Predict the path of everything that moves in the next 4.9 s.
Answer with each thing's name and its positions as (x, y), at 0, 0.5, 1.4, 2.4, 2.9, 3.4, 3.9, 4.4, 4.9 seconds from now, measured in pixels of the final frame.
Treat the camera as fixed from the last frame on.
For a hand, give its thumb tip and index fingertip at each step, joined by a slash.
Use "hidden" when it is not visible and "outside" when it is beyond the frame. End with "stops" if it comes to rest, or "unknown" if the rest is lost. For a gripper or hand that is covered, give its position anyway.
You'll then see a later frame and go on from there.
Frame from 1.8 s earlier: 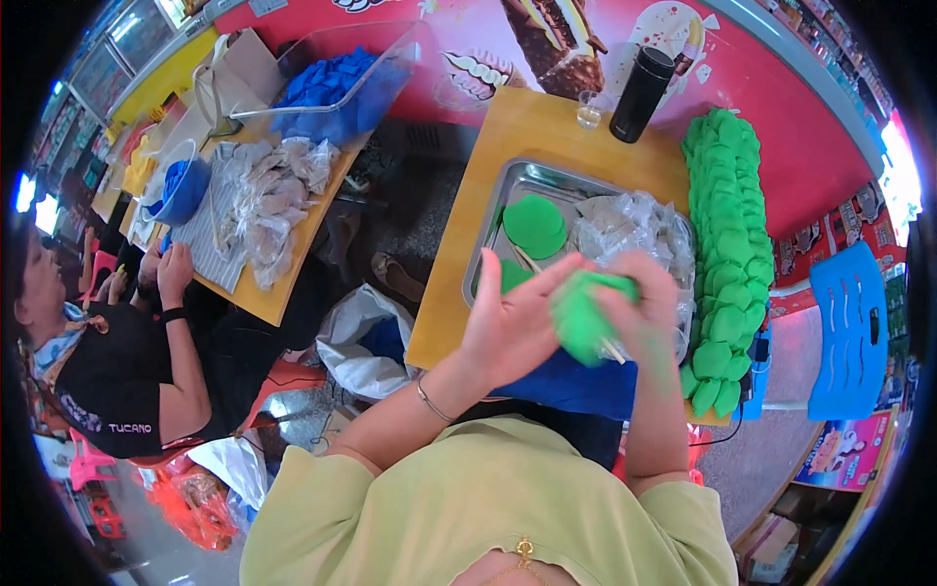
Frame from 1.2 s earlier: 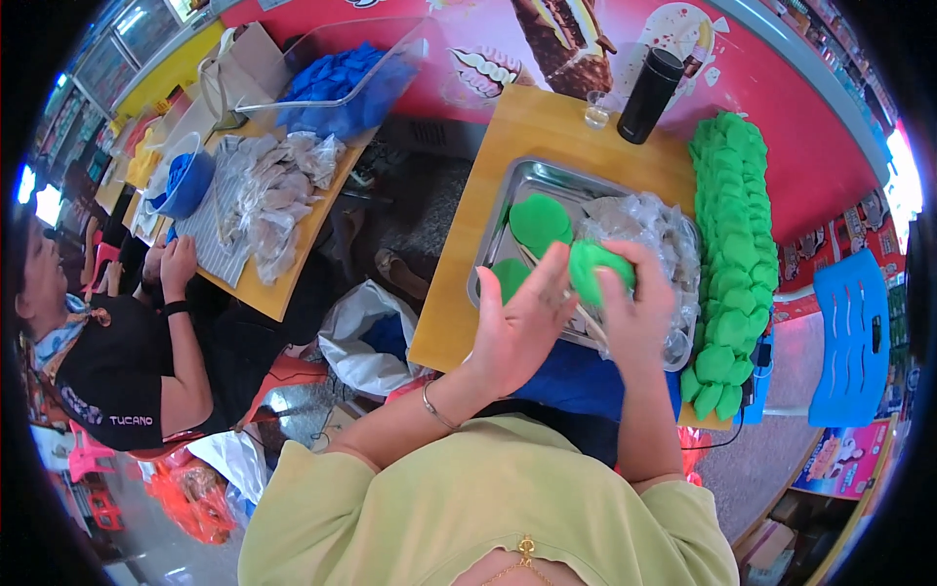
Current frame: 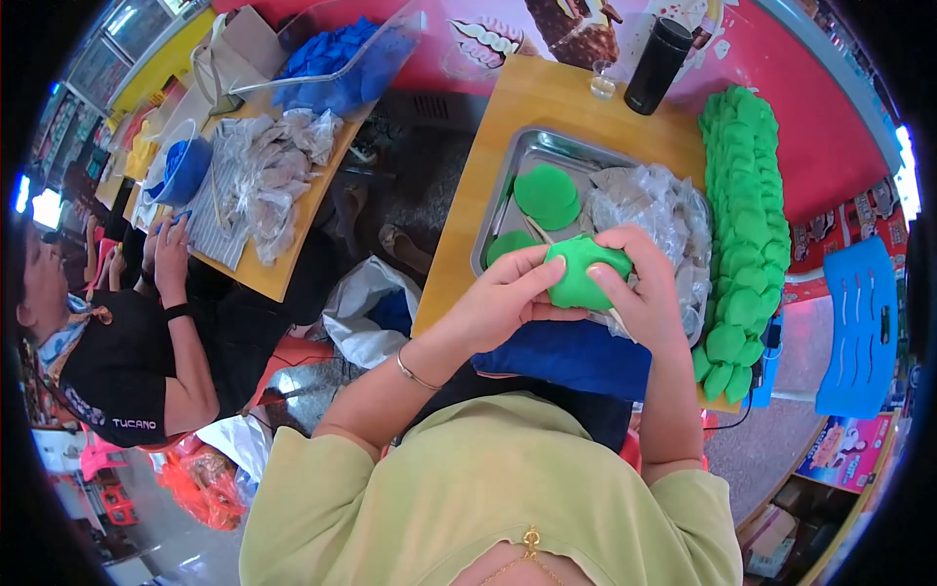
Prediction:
green fabric petal piece: (586, 272) (577, 282) (574, 290) (565, 293) (628, 319) (703, 304) (783, 245) (788, 157) (765, 145)
left hand: (560, 257)/(589, 252) (567, 260)/(587, 266) (571, 292)/(577, 276) (566, 305)/(580, 272) (622, 325)/(637, 299) (807, 478)/(761, 486) unknown
right hand: (598, 265)/(605, 244) (584, 270)/(591, 264) (581, 309)/(596, 286) (584, 311)/(597, 300) (634, 336)/(652, 327) (719, 309)/(729, 288) (796, 247)/(798, 239) (802, 156)/(802, 149) (773, 141)/(772, 135)

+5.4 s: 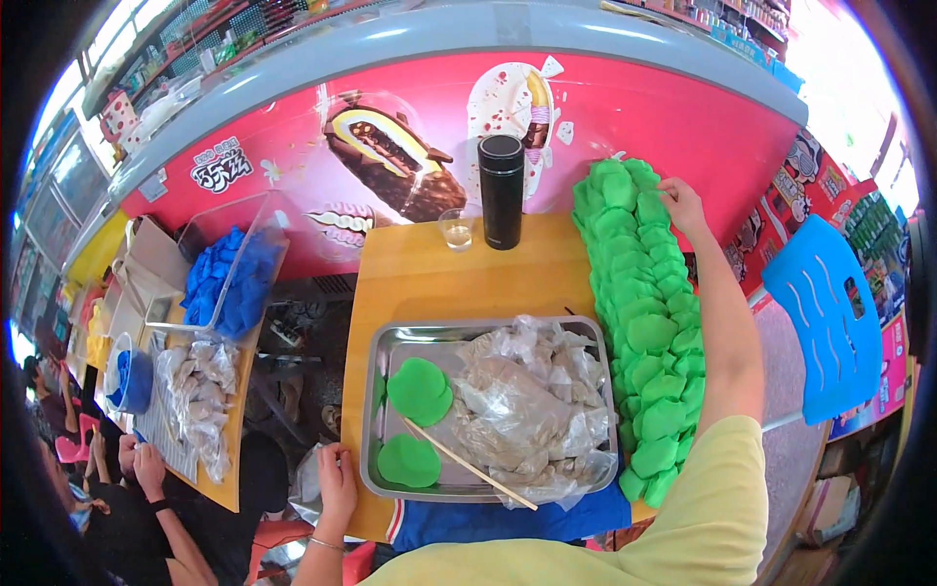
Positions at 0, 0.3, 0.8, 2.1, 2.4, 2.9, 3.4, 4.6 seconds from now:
left hand: (348, 452)/(348, 448) (354, 451)/(352, 446) (361, 442)/(356, 437) (362, 434)/(356, 428) (365, 425)/(359, 420) (356, 436)/(352, 431) (353, 437)/(351, 433) (363, 434)/(358, 431)
right hand: (662, 194)/(663, 182) (664, 192)/(667, 183) (664, 227)/(660, 220) (517, 507)/(521, 504) (527, 502)/(525, 500) (506, 529)/(510, 523) (513, 526)/(513, 521) (540, 513)/(542, 502)

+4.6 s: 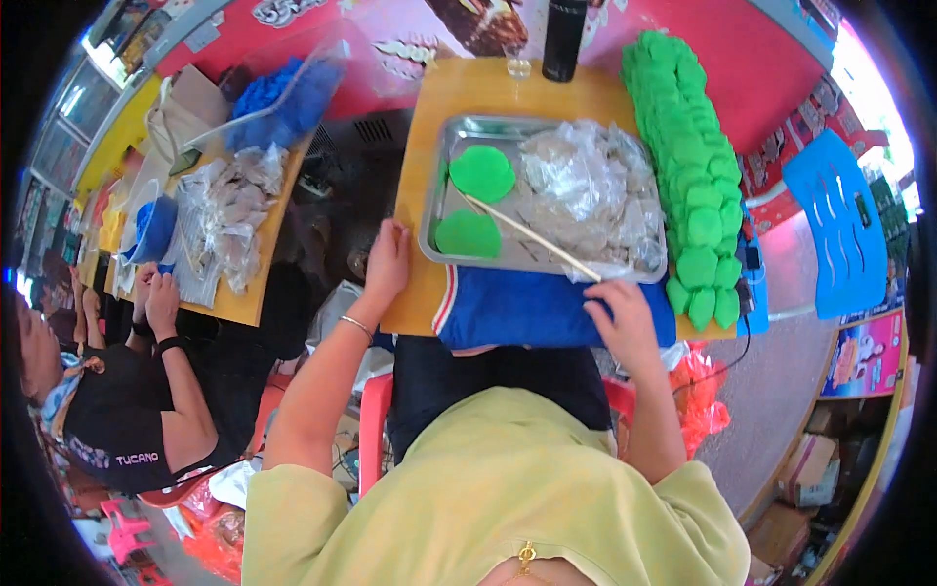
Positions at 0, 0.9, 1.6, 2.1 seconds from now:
left hand: (409, 228)/(404, 226) (466, 358)/(456, 340) (448, 313)/(462, 334) (456, 321)/(468, 344)
right hand: (595, 302)/(597, 290) (652, 357)/(651, 347) (684, 312)/(670, 328) (659, 338)/(664, 326)

